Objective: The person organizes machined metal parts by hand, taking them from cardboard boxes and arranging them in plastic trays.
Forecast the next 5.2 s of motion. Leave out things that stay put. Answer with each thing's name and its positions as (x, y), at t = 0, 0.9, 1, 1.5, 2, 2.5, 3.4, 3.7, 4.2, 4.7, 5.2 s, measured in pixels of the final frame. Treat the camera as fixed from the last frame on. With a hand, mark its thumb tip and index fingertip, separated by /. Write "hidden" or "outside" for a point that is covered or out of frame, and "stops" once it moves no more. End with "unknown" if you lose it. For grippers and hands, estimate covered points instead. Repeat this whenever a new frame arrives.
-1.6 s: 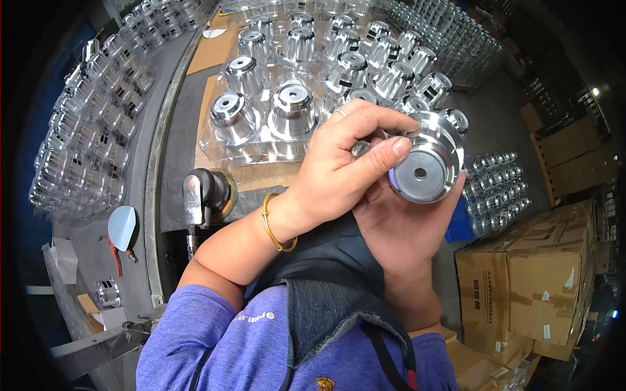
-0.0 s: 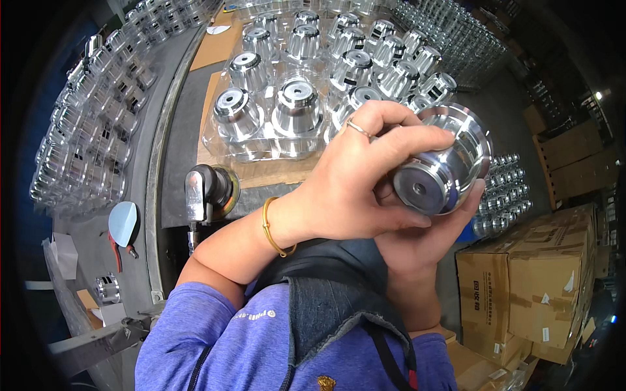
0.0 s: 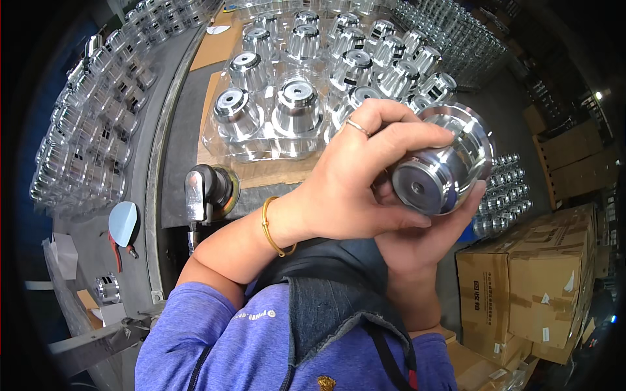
polished metal cup-shaped housing: (442, 161) (458, 160) (457, 159) (442, 192) (434, 186) (406, 178) (402, 151) (387, 97) (394, 102) (440, 145) (421, 153)
left hand: (416, 221)/(442, 137) (420, 208)/(432, 129) (418, 219)/(440, 130) (401, 225)/(436, 116) (388, 241)/(418, 118) (385, 240)/(377, 82) (394, 215)/(396, 139) (380, 159)/(364, 69) (383, 112)/(361, 82) (394, 135)/(406, 99) (396, 152)/(404, 104)
right hand: (481, 188)/(438, 135) (500, 184)/(437, 119) (502, 188)/(443, 121) (413, 219)/(463, 159) (386, 205)/(449, 148) (364, 191)/(436, 137) (361, 203)/(413, 140) (371, 187)/(416, 128) (380, 195)/(472, 130) (491, 179)/(431, 132) (414, 187)/(444, 136)

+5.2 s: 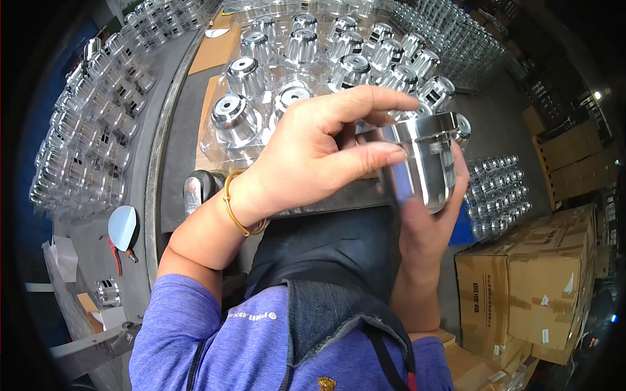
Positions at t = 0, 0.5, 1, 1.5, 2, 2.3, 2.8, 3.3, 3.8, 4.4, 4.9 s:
polished metal cup-shaped housing: (419, 161) (415, 167) (416, 174) (418, 178) (413, 179) (416, 178) (435, 175) (433, 168) (431, 187) (435, 171) (395, 186)
left hand: (393, 161)/(402, 112) (390, 174)/(392, 143) (392, 179)/(385, 153) (400, 187)/(407, 148) (394, 179)/(395, 149) (397, 182)/(406, 131) (377, 201)/(397, 174) (386, 188)/(422, 125) (385, 206)/(433, 130) (395, 213)/(441, 125) (370, 237)/(377, 202)
right hand: (410, 196)/(443, 142) (377, 206)/(455, 148) (467, 185)/(420, 148) (475, 182)/(407, 153) (464, 193)/(436, 151) (467, 202)/(442, 147) (429, 178)/(400, 175) (469, 200)/(405, 156) (458, 212)/(438, 148) (450, 242)/(433, 165) (441, 173)/(393, 155)

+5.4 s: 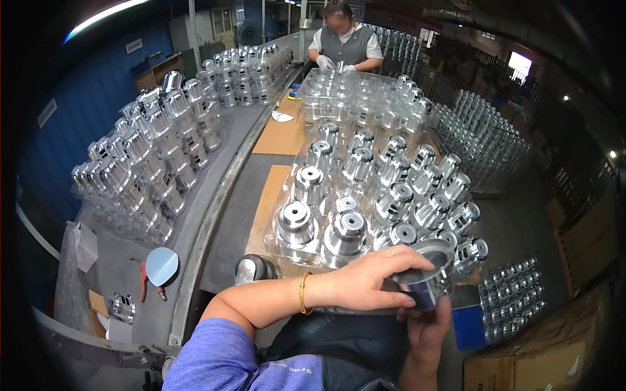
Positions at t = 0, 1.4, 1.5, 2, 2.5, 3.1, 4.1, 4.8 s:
polished metal cup-shaped housing: (424, 276) (408, 204) (412, 217) (416, 253) (443, 277) (478, 307) (461, 276) (419, 197)
left hand: (410, 301)/(425, 266) (400, 175)/(399, 183) (404, 189)/(406, 194) (392, 296)/(450, 261) (426, 315)/(482, 218) (441, 346)/(501, 236) (452, 299)/(467, 213) (411, 212)/(416, 153)
right hand: (454, 294)/(432, 272) (405, 243)/(452, 218) (398, 236)/(446, 218) (393, 281)/(418, 217) (487, 289)/(463, 242) (420, 362)/(461, 327) (422, 332)/(458, 281) (431, 267)/(433, 255)

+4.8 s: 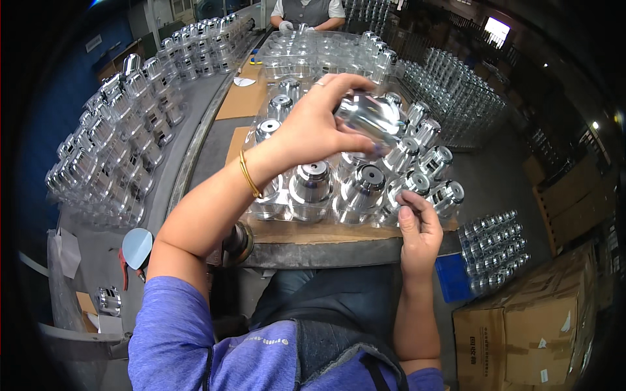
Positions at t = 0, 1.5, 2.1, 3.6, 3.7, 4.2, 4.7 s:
polished metal cup-shaped housing: (372, 121) (320, 127) (320, 140) stops
polished metal cup-shaped housing: (322, 113) (322, 113) (322, 113) (455, 237) (448, 239) (427, 233) (418, 233)
left hand: (370, 147)/(370, 88) (327, 130)/(323, 102) (342, 100)/(331, 83) (431, 270)/(449, 175) (432, 249)/(431, 142) (410, 232)/(419, 180) (397, 189)/(417, 173)
right hand: (402, 207)/(403, 196) (370, 221)/(367, 213) (340, 249)/(342, 247) (486, 254)/(457, 215) (459, 271)/(442, 224) (446, 258)/(433, 222) (452, 255)/(434, 221)

